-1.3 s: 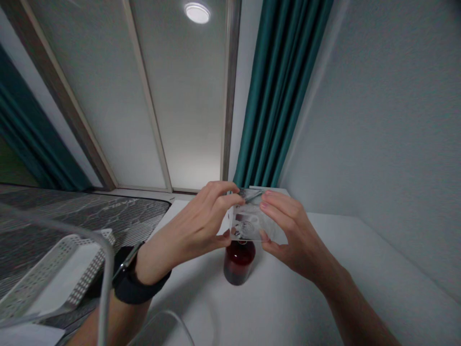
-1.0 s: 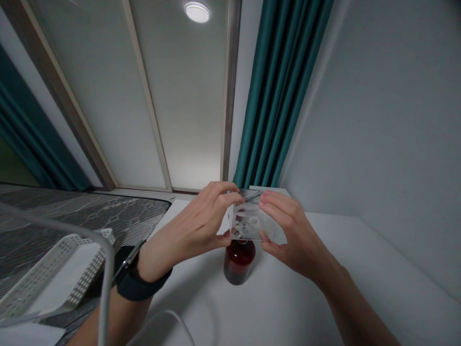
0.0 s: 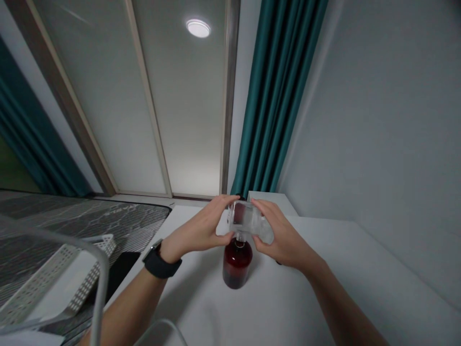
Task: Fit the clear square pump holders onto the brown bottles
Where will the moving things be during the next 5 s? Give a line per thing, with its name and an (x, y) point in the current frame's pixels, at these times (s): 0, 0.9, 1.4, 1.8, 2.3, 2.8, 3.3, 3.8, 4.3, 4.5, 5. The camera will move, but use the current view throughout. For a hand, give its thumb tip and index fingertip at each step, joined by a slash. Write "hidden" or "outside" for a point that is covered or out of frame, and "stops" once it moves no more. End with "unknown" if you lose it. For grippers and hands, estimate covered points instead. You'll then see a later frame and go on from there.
clear square glass bottle: (244, 218) (244, 225) (244, 226) (245, 227) (245, 230) (245, 231) (244, 233) (244, 234) (244, 235) (244, 235) (244, 229)
left hand: (232, 233)/(242, 198) (227, 232)/(232, 220) (226, 241)/(234, 222) (228, 245)/(233, 222) (225, 250)/(232, 226) (225, 251)/(231, 230) (225, 254)/(230, 233) (226, 257)/(229, 234) (226, 257)/(229, 234) (226, 258)/(230, 234) (227, 256)/(231, 225)
right hand: (256, 235)/(249, 200) (256, 239)/(255, 208) (255, 239)/(261, 210) (255, 246)/(259, 218) (257, 252)/(261, 224) (258, 255)/(262, 227) (260, 259)/(263, 231) (260, 260)/(263, 233) (261, 260)/(262, 234) (261, 260)/(263, 233) (258, 255)/(260, 226)

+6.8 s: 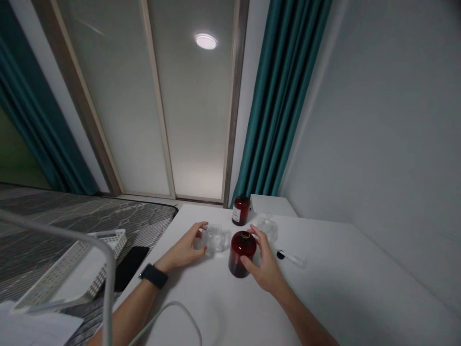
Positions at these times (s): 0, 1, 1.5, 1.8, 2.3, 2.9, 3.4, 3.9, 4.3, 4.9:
black bottle cap: (280, 255) (280, 255) (280, 255) (280, 255) (280, 255) (280, 255) (280, 255) (280, 255) (278, 252) (271, 245)
left hand: (204, 248)/(209, 225) (205, 248)/(210, 226) (207, 237)/(210, 219) (227, 238)/(232, 225) (228, 248)/(230, 234) (228, 245)/(231, 233) (231, 247)/(233, 233) stops
right hand: (244, 256)/(251, 227) (244, 249)/(252, 223) (257, 244)/(257, 225) (271, 235)/(263, 228) (289, 254)/(280, 246) (284, 260)/(280, 251) (285, 251)/(282, 243) (280, 252)/(276, 245) (278, 256)/(275, 248) (270, 250)/(264, 241)

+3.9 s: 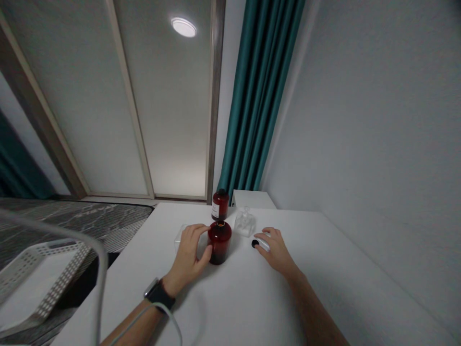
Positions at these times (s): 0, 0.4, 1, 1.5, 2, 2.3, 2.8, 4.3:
brown labeled bottle: (219, 242) (220, 243) (219, 243) (219, 243) (218, 244) (218, 245) (218, 251) (217, 252)
black bottle cap: (255, 243) (253, 244) (243, 237) (226, 219) (213, 223) (214, 226) (216, 230) (217, 232)
left hand: (209, 244)/(211, 231) (208, 244)/(211, 230) (208, 243)/(212, 230) (209, 247)/(217, 231) (208, 243)/(214, 230) (212, 246)/(215, 231) (216, 251)/(215, 235) (215, 251)/(219, 232)
right hand: (258, 244)/(254, 237) (256, 248)/(253, 240) (247, 242)/(240, 235) (231, 222)/(229, 216) (221, 227)/(220, 224) (224, 230)/(221, 226) (223, 235)/(221, 231) (223, 235)/(219, 229)

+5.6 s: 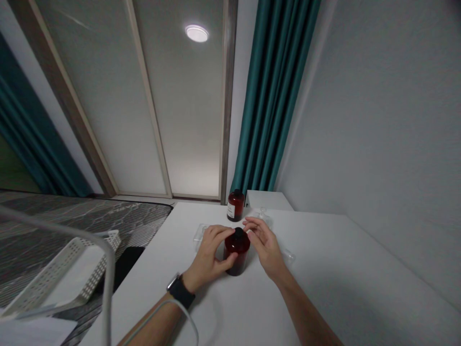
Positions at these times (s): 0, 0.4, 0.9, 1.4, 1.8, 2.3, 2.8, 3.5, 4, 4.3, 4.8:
left hand: (233, 251)/(236, 231) (233, 250)/(237, 232) (232, 251)/(235, 231) (233, 251)/(234, 232) (234, 250)/(234, 237) (235, 250)/(234, 237) (235, 251)/(233, 237) (228, 246)/(235, 236) (229, 250)/(236, 236) (232, 248)/(234, 225) (224, 236)/(229, 231)
right hand: (248, 230)/(245, 220) (247, 231)/(244, 219) (248, 230)/(245, 218) (242, 234)/(241, 217) (243, 234)/(240, 219) (241, 236)/(239, 221) (239, 235)/(240, 227) (242, 239)/(242, 226) (248, 231)/(244, 231) (243, 239)/(244, 228) (244, 236)/(240, 230)

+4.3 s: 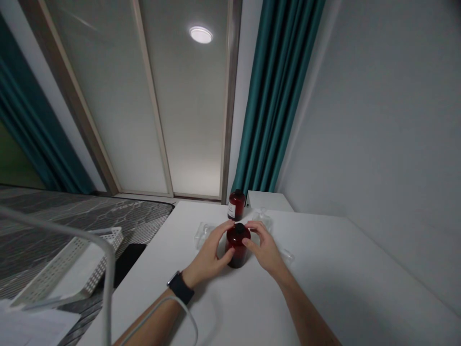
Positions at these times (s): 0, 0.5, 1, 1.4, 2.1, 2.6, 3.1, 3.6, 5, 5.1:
brown labeled bottle: (237, 246) (233, 248) (232, 252) (232, 251) (230, 237) (225, 219) (217, 212) (213, 208) (209, 206) (208, 205)
brown labeled bottle: (236, 206) (236, 206) (236, 206) (236, 206) (236, 206) (236, 206) (236, 206) (235, 207) (226, 207) (226, 207)
black bottle cap: (239, 228) (235, 230) (236, 231) (235, 230) (232, 219) (226, 203) (218, 196) (213, 193) (210, 192) (209, 191)
left hand: (232, 247)/(234, 224) (225, 235)/(229, 230) (239, 233)/(235, 231) (240, 235)/(236, 234) (234, 222)/(236, 219) (227, 205)/(227, 205) (219, 198)/(218, 198) (214, 195)/(213, 195) (205, 190)/(208, 188) (198, 194)/(204, 187)
right hand: (244, 238)/(244, 227) (244, 235)/(240, 229) (240, 238)/(238, 228) (240, 238)/(238, 229) (251, 227)/(247, 222) (245, 236)/(240, 227) (235, 232)/(226, 227) (237, 190)/(239, 191) (235, 198)/(231, 188) (235, 205)/(233, 192)

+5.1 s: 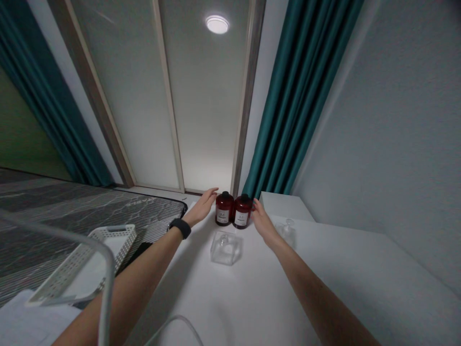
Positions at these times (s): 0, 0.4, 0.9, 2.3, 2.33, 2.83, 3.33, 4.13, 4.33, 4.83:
clear square glass bottle: (226, 248) (226, 248) (226, 248) (226, 248) (226, 248) (226, 248) (226, 248) (226, 248) (226, 249) (249, 259)
brown labeled bottle: (224, 210) (224, 209) (218, 208) (196, 200) stops
brown labeled bottle: (242, 211) (242, 212) (236, 210) (214, 201) stops
black bottle cap: (225, 194) (226, 194) (218, 194) (196, 187) stops
left hand: (214, 197)/(220, 190) (218, 228)/(217, 210) (213, 223)/(210, 211) (194, 216)/(193, 206) stops
right hand: (253, 211)/(251, 196) (246, 228)/(248, 212) (237, 227)/(240, 216) (214, 217)/(215, 204) (214, 217)/(215, 204) (214, 218)/(216, 203) (215, 218)/(217, 198) (234, 223)/(226, 213) (241, 241)/(232, 228) (260, 271)/(260, 238)

